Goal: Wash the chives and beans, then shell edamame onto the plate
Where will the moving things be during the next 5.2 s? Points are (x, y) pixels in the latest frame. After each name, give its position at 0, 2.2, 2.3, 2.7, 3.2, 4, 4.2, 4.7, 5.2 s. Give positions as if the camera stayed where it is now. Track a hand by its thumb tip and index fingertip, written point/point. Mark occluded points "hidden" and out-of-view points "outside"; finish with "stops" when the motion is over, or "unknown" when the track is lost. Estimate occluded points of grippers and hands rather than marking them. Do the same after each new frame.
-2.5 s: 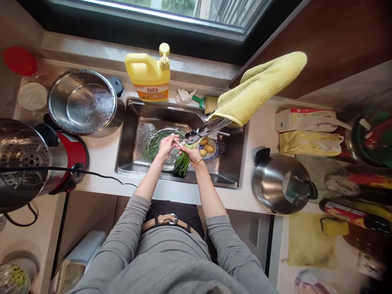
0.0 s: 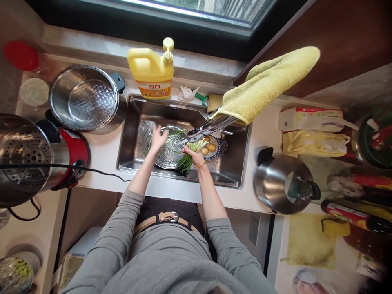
bunch of green chives: (187, 159) hidden (218, 164) (203, 162) (182, 157) (179, 155) (180, 156) (219, 159) (224, 163)
left hand: (168, 130)/(167, 129) (164, 145)/(167, 140) (169, 145)/(172, 138) (172, 150)/(171, 153) (177, 146)/(178, 150) (173, 150)/(176, 153) (177, 149)/(177, 153) (173, 149)/(170, 154) (177, 148)/(179, 144)

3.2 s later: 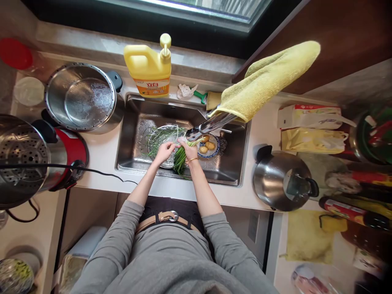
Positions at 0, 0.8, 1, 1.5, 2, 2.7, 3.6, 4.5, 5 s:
bunch of green chives: (181, 156) (178, 154) (179, 154) (218, 157) (223, 161) (205, 150) (216, 162) (207, 149) (213, 155)
left hand: (176, 144)/(177, 149) (172, 148)/(175, 152) (176, 147)/(177, 152) (172, 147)/(170, 153) (176, 147)/(178, 143) (181, 143)/(182, 142) (198, 150)/(201, 146) (181, 139)/(180, 140) (182, 144)/(183, 144)
right hand: (180, 139)/(181, 140) (177, 139)/(178, 139) (176, 137)/(177, 138) (233, 140)/(232, 145) (242, 149)/(240, 152) (222, 136)/(222, 140) (245, 149)/(243, 154) (229, 133)/(228, 138) (234, 142)/(235, 146)

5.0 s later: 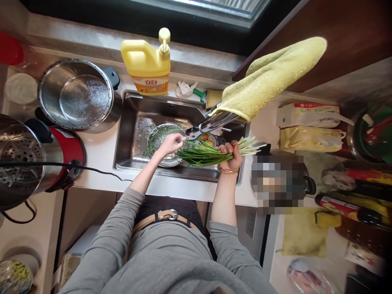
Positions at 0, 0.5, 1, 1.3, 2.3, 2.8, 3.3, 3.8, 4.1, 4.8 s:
bunch of green chives: (213, 154) (218, 158) (217, 158) (217, 158) (230, 162) (228, 153) (222, 152) (234, 167) (201, 158) (182, 155)
left hand: (181, 143)/(183, 143) (183, 141)/(183, 140) (183, 143)/(185, 141) (183, 143)/(186, 143) (191, 133)/(194, 136) unknown
right hand: (234, 141)/(235, 145) (236, 154)/(234, 153) (236, 154)/(236, 154) (233, 154)/(232, 153) (252, 153)/(249, 158) (262, 169)/(255, 163) (232, 167)/(227, 172) (248, 153)/(250, 155) (209, 144)/(210, 147) (180, 140)/(183, 143)

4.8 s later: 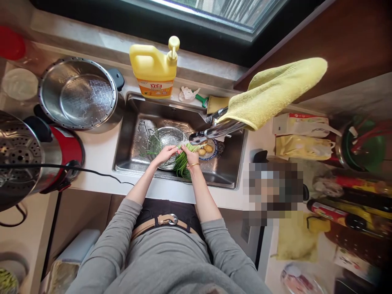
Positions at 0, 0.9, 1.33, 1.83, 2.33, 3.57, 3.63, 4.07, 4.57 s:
bunch of green chives: (183, 158) (185, 161) (186, 158) (179, 154) hidden (189, 158) (191, 159) stops
left hand: (180, 148)/(179, 154) (185, 140)/(184, 147) (189, 142)/(188, 148) (181, 143)/(181, 143) (172, 136)/(169, 134) (167, 148)/(168, 151) (162, 145)/(164, 147) (159, 146)/(150, 133) (149, 153)/(153, 153)

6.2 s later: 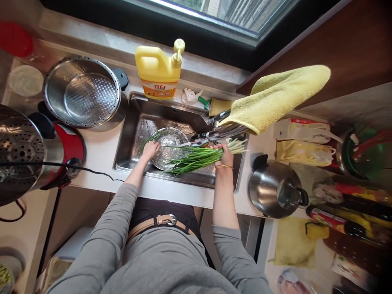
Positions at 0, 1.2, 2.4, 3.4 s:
bunch of green chives: (203, 156) (248, 171) (244, 176) (244, 174)
steel bowl with red outside: (169, 149) (169, 149) (172, 160) (173, 144)
left hand: (162, 147)/(162, 147) (181, 169)/(180, 165) (176, 156)/(177, 156) (174, 164)/(175, 164)
right hand: (221, 139)/(221, 145) (271, 157)/(268, 161) (263, 161)/(261, 166) (265, 159)/(260, 163)

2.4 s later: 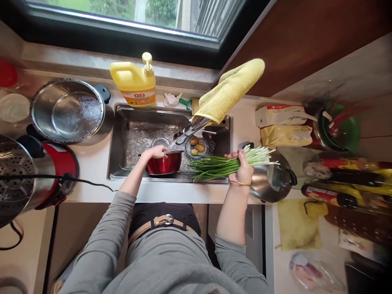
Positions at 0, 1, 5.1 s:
bunch of green chives: (227, 165) (225, 163) (162, 155)
steel bowl with red outside: (164, 162) (164, 147) (163, 149)
left hand: (166, 157)/(168, 158) (167, 166)/(169, 166) (153, 148)/(156, 144)

